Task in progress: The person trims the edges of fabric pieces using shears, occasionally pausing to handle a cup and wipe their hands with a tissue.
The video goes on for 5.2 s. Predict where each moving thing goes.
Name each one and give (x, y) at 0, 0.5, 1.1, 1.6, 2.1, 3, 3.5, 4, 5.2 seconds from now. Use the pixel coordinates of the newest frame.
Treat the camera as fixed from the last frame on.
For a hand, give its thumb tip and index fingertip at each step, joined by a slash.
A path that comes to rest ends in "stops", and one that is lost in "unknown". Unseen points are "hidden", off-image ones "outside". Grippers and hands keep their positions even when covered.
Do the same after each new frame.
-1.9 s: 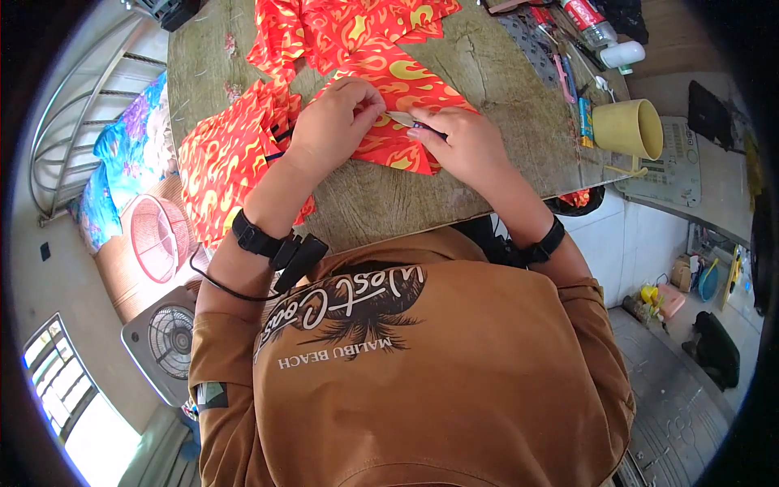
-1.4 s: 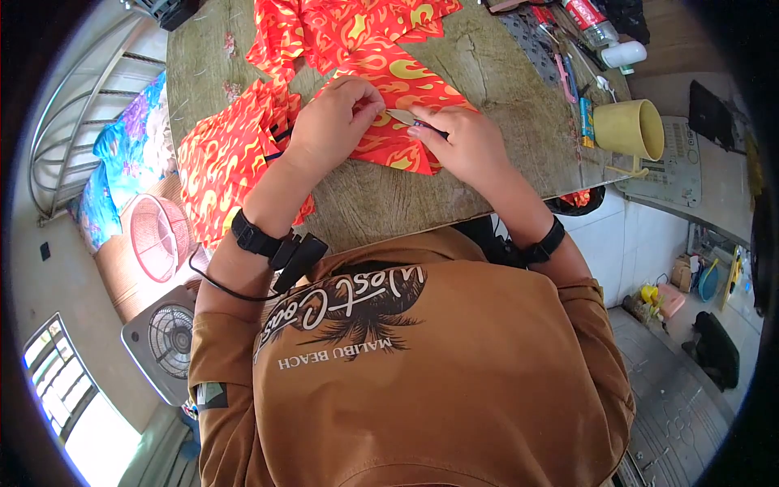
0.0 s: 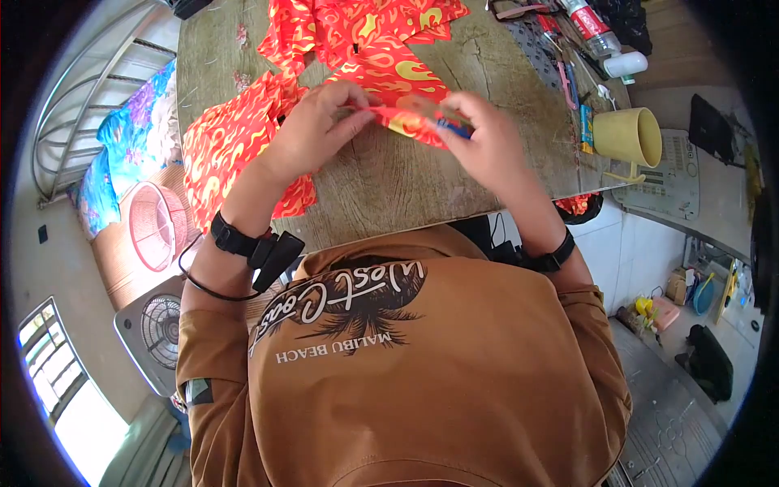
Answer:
thread snips: (448, 125) (515, 71) (528, 66) (506, 79) (485, 80) (403, 94) (430, 106) (429, 115) (431, 160)
red flame-print fabric piece: (396, 95) (411, 80) (398, 68) (371, 83) (356, 87) (332, 115) (272, 102) (239, 165) (228, 147)
left hand: (370, 123)/(364, 110) (338, 76)/(338, 65) (313, 45)/(324, 40) (280, 49)/(298, 45) (264, 77)/(280, 73) (338, 107)/(342, 93) (238, 106)/(258, 82) (187, 164)/(201, 153) outside
right hand: (430, 129)/(441, 109) (479, 67)/(487, 54) (502, 56)/(499, 49) (473, 73)/(477, 61) (448, 76)/(452, 60) (371, 98)/(366, 84) (406, 108)/(398, 101) (406, 116)/(398, 108) (414, 160)/(413, 144)

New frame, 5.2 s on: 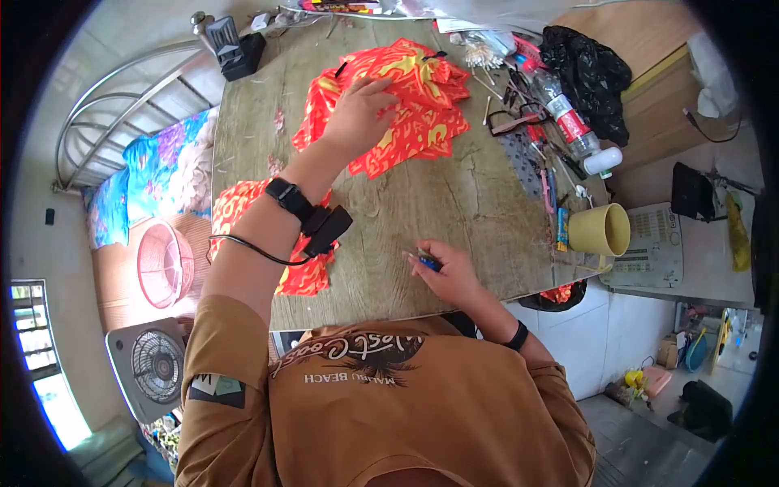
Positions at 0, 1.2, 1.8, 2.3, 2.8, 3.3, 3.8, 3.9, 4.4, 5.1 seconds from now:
thread snips: (427, 262) (423, 261) (459, 226) (495, 240) (484, 210) (461, 232) (447, 238) (442, 236) (428, 232) (427, 232)
red flame-print fabric piece: (402, 79) (419, 84) (419, 214) (408, 237) (413, 235) (411, 235) (410, 239) stops
left hand: (390, 109)/(396, 98) (403, 83)/(400, 73) (439, 173)/(439, 177) (404, 205)/(411, 202) (387, 185)/(385, 183) (393, 208)/(393, 195) (409, 217)/(407, 208) stops
right hand: (413, 261)/(414, 247) (413, 266)/(409, 248) (425, 224)/(453, 191) (471, 230)/(478, 234) (468, 204)/(470, 198) (449, 236)/(457, 219) (440, 245)/(446, 222) (435, 245)/(440, 221) (426, 242)/(428, 221) (425, 242)/(428, 222)

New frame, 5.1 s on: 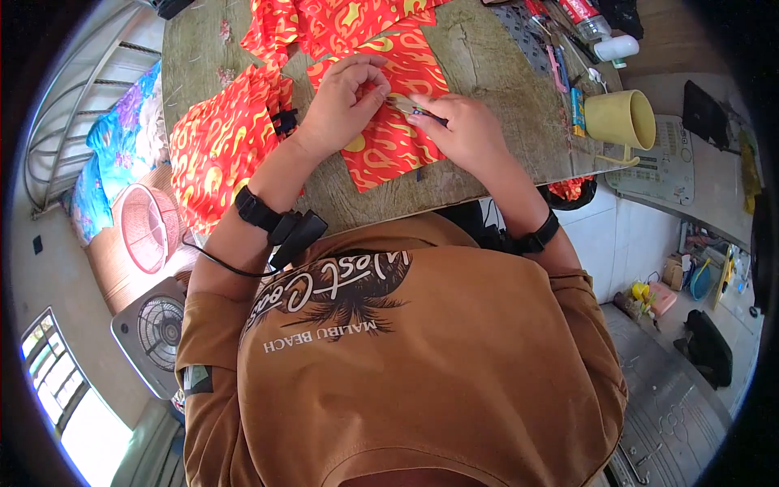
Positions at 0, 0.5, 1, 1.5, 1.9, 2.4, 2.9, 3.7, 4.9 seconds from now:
thread snips: (414, 110) (416, 111) (446, 105) (439, 106) (444, 113) (446, 116) (444, 113) (436, 112) (461, 90)
red flame-print fabric piece: (389, 124) (389, 122) (384, 111) (386, 111) (379, 110) (217, 146) (223, 162) (187, 148) (187, 148)
red flame-print fabric piece: hidden hidden hidden hidden hidden hidden hidden outside (345, 47)
left hand: (384, 88)/(381, 84) (380, 84)/(378, 81) (319, 40)/(312, 34) (361, 62)/(342, 48) (363, 70)/(348, 60) (175, 134)/(187, 120) (178, 179)/(179, 174) outside (352, 2)/outside
right hand: (413, 121)/(414, 98) (414, 121)/(413, 100) (434, 112)/(435, 83) (429, 117)/(431, 86) (430, 119)/(432, 88) (429, 119)/(430, 91) (431, 118)/(430, 90) (427, 122)/(431, 92) (445, 109)/(446, 82)

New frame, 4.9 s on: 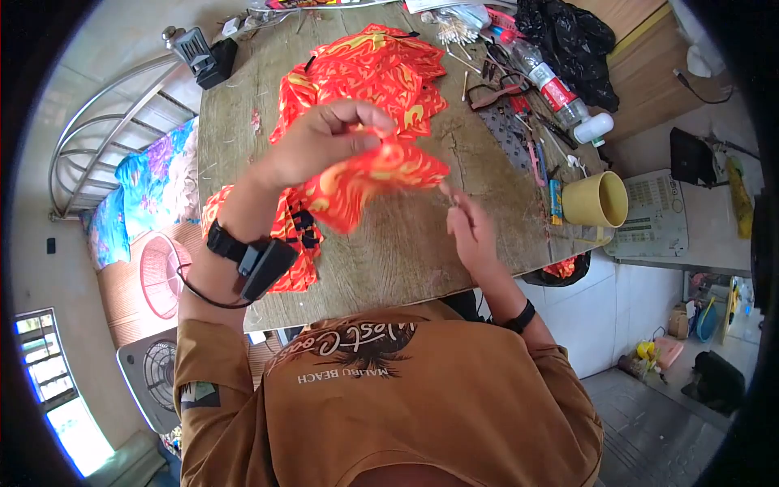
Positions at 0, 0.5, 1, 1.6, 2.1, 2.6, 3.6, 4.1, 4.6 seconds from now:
thread snips: (453, 198) (438, 228) (454, 213) (431, 221) (414, 224) (410, 226) (403, 225) (444, 203) (443, 204)
red flame-print fabric piece: (368, 177) (375, 223) (387, 241) (387, 237) (381, 237) (381, 236) (381, 237) (383, 227) (376, 215)
left hand: (373, 136)/(386, 120) (378, 209)/(391, 192) (360, 205)/(366, 190) (381, 214)/(379, 202) (375, 208)/(372, 201) (379, 211)/(377, 203) (378, 210)/(372, 204) (342, 180)/(332, 168) (352, 186)/(344, 165)
right hand: (440, 215)/(441, 191) (414, 237)/(417, 230) (432, 220)/(442, 213) (426, 232)/(431, 208) (414, 237)/(415, 212) (408, 238)/(410, 217) (402, 234)/(401, 216) (433, 208)/(437, 185) (434, 212)/(438, 187)

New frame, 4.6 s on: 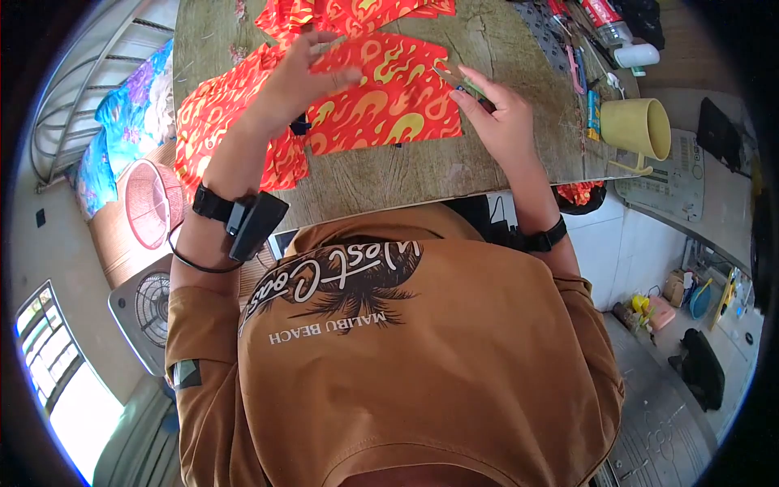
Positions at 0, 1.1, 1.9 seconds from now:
red flame-print fabric piece: (380, 95) (279, 56) (234, 137)
left hand: (349, 60)/(340, 38) outside (183, 126)/(181, 115)

